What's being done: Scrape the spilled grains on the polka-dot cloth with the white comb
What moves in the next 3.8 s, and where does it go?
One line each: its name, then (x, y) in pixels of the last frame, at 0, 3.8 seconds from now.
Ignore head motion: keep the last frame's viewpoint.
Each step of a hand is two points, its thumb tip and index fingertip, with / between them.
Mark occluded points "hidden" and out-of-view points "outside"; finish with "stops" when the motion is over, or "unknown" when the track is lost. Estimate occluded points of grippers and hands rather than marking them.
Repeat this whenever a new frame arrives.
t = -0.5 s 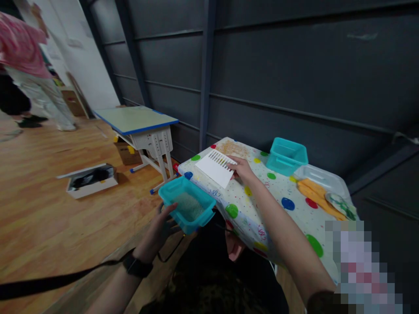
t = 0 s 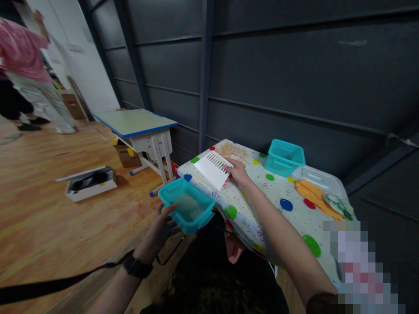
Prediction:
white comb: (214, 168) (256, 161)
teal plastic container: (187, 205) (179, 231)
left hand: (179, 205)/(174, 200) (165, 225)/(165, 222)
right hand: (222, 168)/(220, 160) (256, 172)/(255, 172)

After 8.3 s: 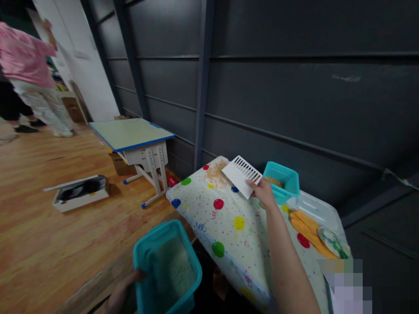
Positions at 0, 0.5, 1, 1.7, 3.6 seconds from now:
white comb: (242, 175) (241, 183) (232, 184) (226, 183) (223, 184)
teal plastic container: (168, 269) (171, 263) (175, 257) (175, 257) (178, 257)
right hand: (247, 180)/(247, 179) (248, 193)/(249, 193) (235, 196)/(237, 194) (233, 196)/(234, 195) (228, 200)/(229, 199)

